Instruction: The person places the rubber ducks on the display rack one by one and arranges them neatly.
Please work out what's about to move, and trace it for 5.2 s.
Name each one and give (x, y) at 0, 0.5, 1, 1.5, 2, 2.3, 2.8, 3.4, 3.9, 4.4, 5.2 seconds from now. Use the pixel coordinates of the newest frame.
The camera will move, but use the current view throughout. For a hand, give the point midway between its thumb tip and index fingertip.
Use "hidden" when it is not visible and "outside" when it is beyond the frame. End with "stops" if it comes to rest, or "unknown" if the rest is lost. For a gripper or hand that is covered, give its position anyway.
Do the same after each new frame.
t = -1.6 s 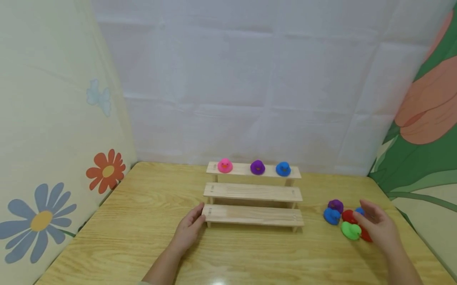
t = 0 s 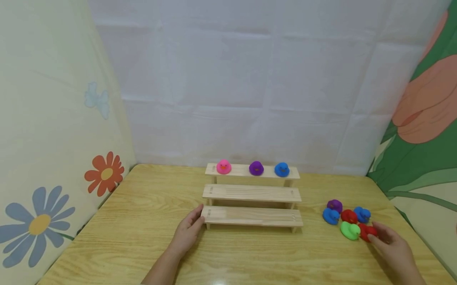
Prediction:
red rubber duck: (367, 232) (367, 232) (368, 232) (373, 228) (366, 222) (356, 215) (328, 206) (294, 196) (272, 192) (253, 190) (228, 187)
right hand: (352, 223) (351, 225) (351, 225) (358, 223) (348, 218) (338, 211) (311, 202) (278, 192) (256, 189) (237, 187) (211, 185)

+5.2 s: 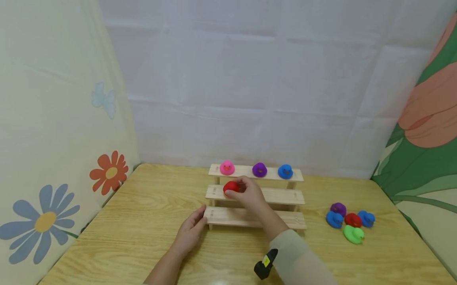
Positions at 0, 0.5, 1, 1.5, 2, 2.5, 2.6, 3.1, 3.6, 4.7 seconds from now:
right hand: (214, 186) (208, 186) (207, 186) (210, 185) (222, 186) (239, 190) (243, 191) (262, 193) (280, 197) (319, 209)

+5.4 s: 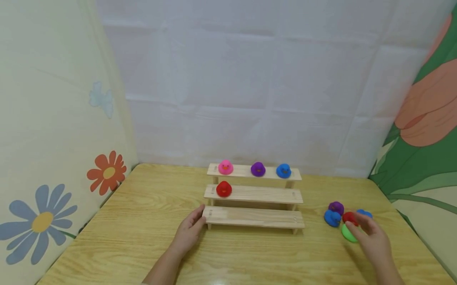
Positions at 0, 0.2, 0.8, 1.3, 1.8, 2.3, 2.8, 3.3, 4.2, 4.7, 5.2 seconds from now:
green rubber duck: (348, 234) (348, 234) (351, 232) (347, 232) (344, 232) (343, 232) (344, 231) (341, 226) (320, 210) (306, 199) (289, 194)
right hand: (332, 215) (335, 218) (335, 225) (331, 227) (327, 229) (328, 230) (327, 229) (323, 224) (305, 206) (291, 196) (275, 191)

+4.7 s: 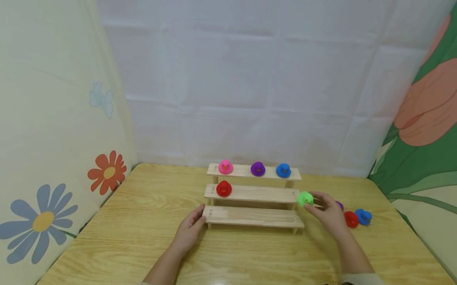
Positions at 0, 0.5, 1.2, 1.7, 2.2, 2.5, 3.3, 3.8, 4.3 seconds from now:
green rubber duck: (306, 199) (289, 194) (269, 190) (260, 190) (256, 190) stops
right hand: (290, 196) (275, 191) (255, 188) (245, 187) (240, 187) (240, 188) (245, 187) (257, 188) (272, 191)

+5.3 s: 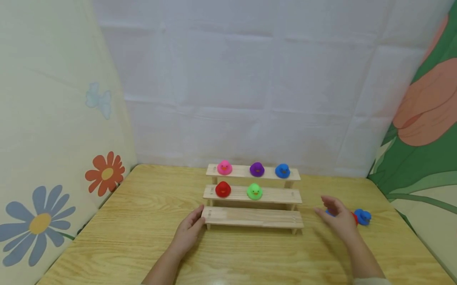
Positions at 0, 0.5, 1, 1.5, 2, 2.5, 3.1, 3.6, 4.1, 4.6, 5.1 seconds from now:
blue rubber duck: (329, 213) (329, 213) (331, 216) (331, 217) (330, 218) (330, 219) (330, 219) (328, 217) (322, 211) (314, 202) (304, 196)
right hand: (303, 201) (310, 205) (313, 210) (314, 212) (313, 214) (313, 215) (314, 215) (311, 212) (306, 208) (298, 198) (289, 193)

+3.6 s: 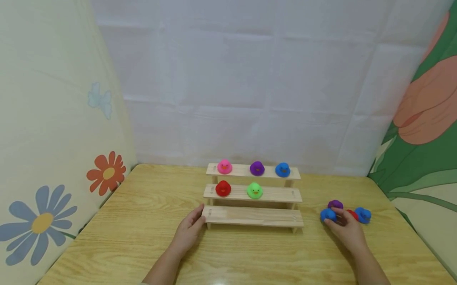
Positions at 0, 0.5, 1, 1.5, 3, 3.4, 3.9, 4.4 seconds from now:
blue rubber duck: (328, 215) (322, 210) (314, 201) (304, 195) (285, 191) stops
right hand: (311, 211) (306, 206) (298, 197) (289, 192) (269, 188) (268, 188) (268, 187) (276, 189)

